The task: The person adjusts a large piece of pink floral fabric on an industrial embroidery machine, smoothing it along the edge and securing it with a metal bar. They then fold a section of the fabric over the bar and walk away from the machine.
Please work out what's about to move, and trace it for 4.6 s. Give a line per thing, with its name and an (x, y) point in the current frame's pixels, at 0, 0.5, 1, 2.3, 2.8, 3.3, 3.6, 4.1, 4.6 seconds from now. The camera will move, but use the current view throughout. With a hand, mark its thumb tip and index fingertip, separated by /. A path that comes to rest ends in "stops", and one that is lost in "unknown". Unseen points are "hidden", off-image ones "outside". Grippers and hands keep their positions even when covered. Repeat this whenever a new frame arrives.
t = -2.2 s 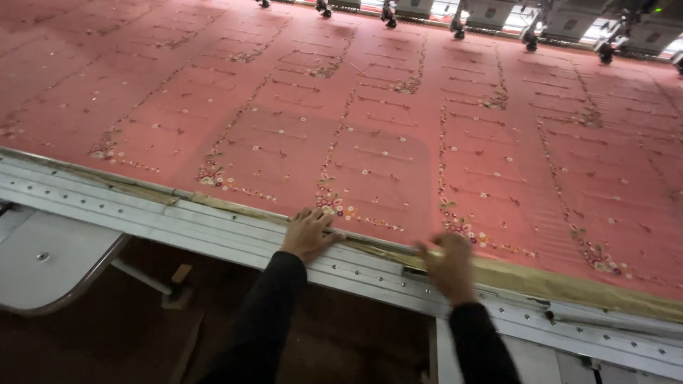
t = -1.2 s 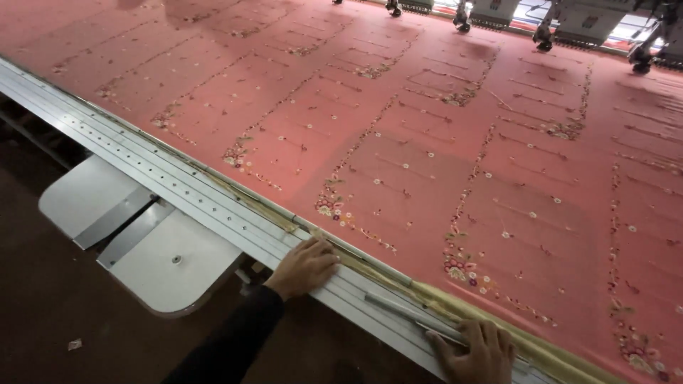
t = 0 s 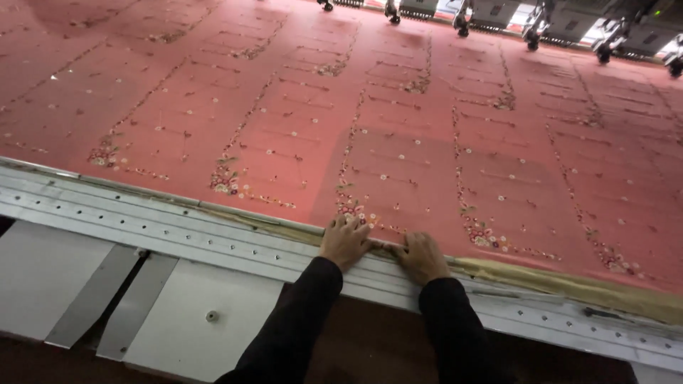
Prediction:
silver metal clamp bar: (381, 244) (378, 259) (336, 269) (336, 269) (336, 269) (336, 269) (336, 269) hidden hidden
silver metal clamp bar: (261, 218) (261, 218) (263, 223) (234, 213) (181, 230) (244, 244) stops
silver metal clamp bar: (139, 190) (139, 190) (139, 190) (79, 182) (56, 172) (42, 168) (46, 169) outside outside
left hand: (374, 240)/(364, 231) (351, 252)/(339, 238) (238, 223)/(234, 218) (66, 173)/(66, 176) outside (1, 160)/outside (4, 156)/outside outside outside
right hand: (386, 246)/(406, 248) (364, 250)/(382, 252) (264, 220)/(278, 219) (129, 182)/(161, 194) (30, 188)/(68, 190) outside/(32, 159) (15, 162)/(49, 163) outside outside

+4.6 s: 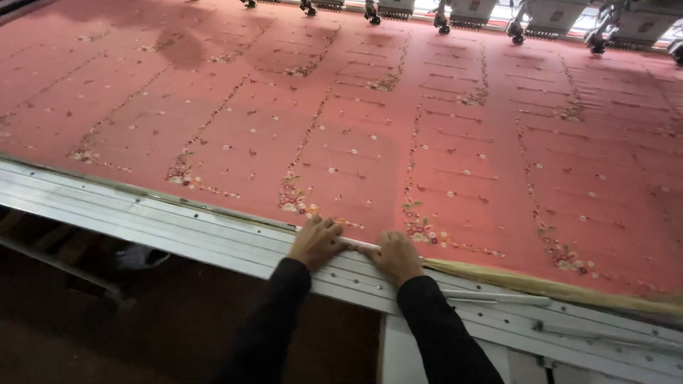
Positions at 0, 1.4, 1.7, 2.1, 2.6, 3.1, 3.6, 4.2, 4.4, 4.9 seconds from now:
silver metal clamp bar: (357, 244) outside outside outside hidden hidden hidden hidden hidden hidden
silver metal clamp bar: (235, 214) (527, 250) (648, 302) outside outside outside outside hidden hidden hidden
silver metal clamp bar: (130, 189) (130, 189) (130, 189) (130, 189) (634, 353) outside outside outside hidden hidden
silver metal clamp bar: hidden (434, 294) (434, 294) (434, 294) (434, 294) (434, 294) (443, 299) (438, 297) (453, 335) (462, 338)
left hand: (349, 245)/(336, 236) (609, 301)/(592, 293) outside outside outside/(680, 361) outside (482, 327)/(470, 311) (472, 326)/(466, 320) (472, 358)/(470, 346) (308, 273)/(297, 262)
right hand: (363, 251)/(382, 246) (652, 314)/(659, 300) outside outside outside outside (526, 345)/(538, 332) (530, 320)/(548, 340) (510, 322)/(544, 337) (361, 288)/(373, 285)

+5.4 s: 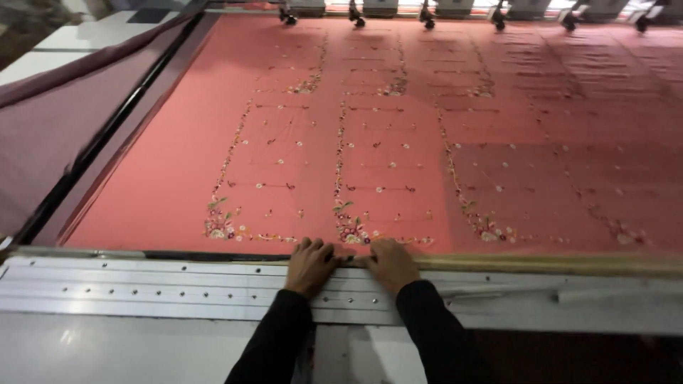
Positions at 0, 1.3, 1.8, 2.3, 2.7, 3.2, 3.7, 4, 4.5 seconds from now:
black clamp bar: (347, 260) (373, 293) stops
black clamp bar: (213, 256) (217, 256) (215, 256) (205, 255) (198, 287) (191, 286) stops
silver metal clamp bar: (80, 253) (80, 253) (80, 253) (80, 253) (80, 253) (113, 258) (77, 252) (76, 251) (80, 246)
left hand: (341, 260)/(328, 256) (178, 262)/(168, 252) (177, 260)/(169, 253) (168, 254)/(154, 257) (145, 290)/(140, 277) (20, 263)/(18, 251) (9, 253)/outside (19, 253)/(11, 246) (31, 229)/(33, 234)
right hand: (359, 257)/(376, 258) (178, 263)/(207, 252) (180, 264)/(207, 253) (176, 234)/(208, 259) (177, 244)/(207, 266) (117, 256)/(139, 255) (11, 255)/(43, 246) (9, 253)/(42, 247) (48, 226)/(71, 247)

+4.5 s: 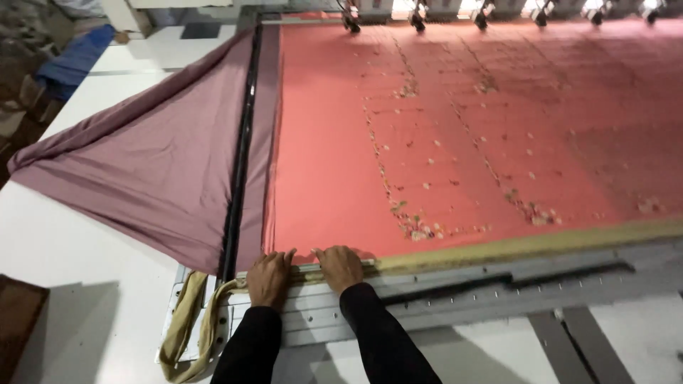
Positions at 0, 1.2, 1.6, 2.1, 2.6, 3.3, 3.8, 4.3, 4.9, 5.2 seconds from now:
silver metal clamp bar: (307, 268) (318, 306) hidden hidden hidden hidden hidden hidden hidden hidden
black clamp bar: (231, 237) (231, 237) (227, 227) (228, 227) (229, 225) (256, 213) (253, 143) (240, 131) (244, 138) (243, 136)
black clamp bar: (241, 160) (241, 160) (241, 160) (241, 160) (241, 160) (241, 160) (240, 141) (235, 130) stops
mauve fabric: (160, 160) (160, 160) (160, 160) (160, 160) (157, 161) (155, 165) (168, 177) (162, 176) stops
left hand: (295, 254)/(284, 260) (235, 267)/(227, 245) (192, 231)/(187, 222) (191, 199)/(186, 203) (180, 190)/(179, 193) (177, 183)/(175, 187) (214, 130)/(198, 133) (207, 115)/(212, 120) (206, 107)/(208, 111) (208, 110)/(207, 104)
right hand: (312, 249)/(328, 268) (316, 271)/(334, 277) (197, 219)/(203, 226) (194, 212)/(201, 212) (205, 218)/(208, 218) (231, 198)/(229, 213) (224, 142)/(235, 131) (221, 132)/(215, 117) (228, 146)/(228, 122) (220, 146)/(226, 123)

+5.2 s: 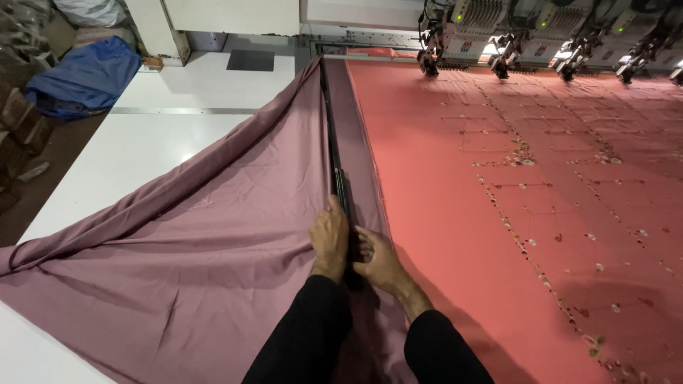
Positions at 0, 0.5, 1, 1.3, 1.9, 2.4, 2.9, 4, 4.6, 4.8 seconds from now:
black clamp bar: (350, 227) (351, 227) (352, 222) (355, 221) (352, 222) (355, 228) (356, 223) (394, 213) (525, 339) outside
black clamp bar: (344, 222) (346, 222) (348, 220) (352, 220) (349, 221) (351, 227) (351, 225) (380, 211) (460, 282) outside
black clamp bar: (333, 141) (333, 141) (333, 141) (342, 171) (340, 173) (344, 186) (348, 225) (373, 207) (423, 242) (501, 329)
mauve fabric: (211, 259) (211, 260) (214, 259) (213, 257) (213, 255) (219, 251) (228, 253) (225, 249) (229, 324) (229, 324)
left hand: (331, 208)/(330, 198) (342, 205)/(335, 217) (345, 207)/(340, 214) (340, 203)/(338, 211) (319, 190)/(325, 201) (346, 194)/(338, 208) (334, 190)/(334, 188) (347, 241)/(336, 225) (562, 333)/(523, 299) outside
right hand: (353, 266)/(356, 227) (353, 263)/(358, 226) (350, 234)/(357, 218) (356, 226)/(358, 219) (350, 238)/(353, 213) (348, 233)/(349, 218) (346, 230)/(347, 218) (377, 237)/(388, 231) outside outside

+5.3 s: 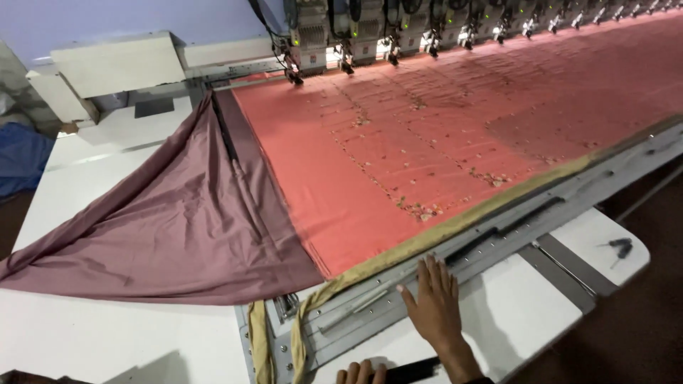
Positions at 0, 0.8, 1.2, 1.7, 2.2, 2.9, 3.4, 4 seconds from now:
left hand: (385, 366)/(382, 368) outside outside outside outside outside outside outside
right hand: (400, 289)/(421, 260) outside outside outside outside outside outside outside

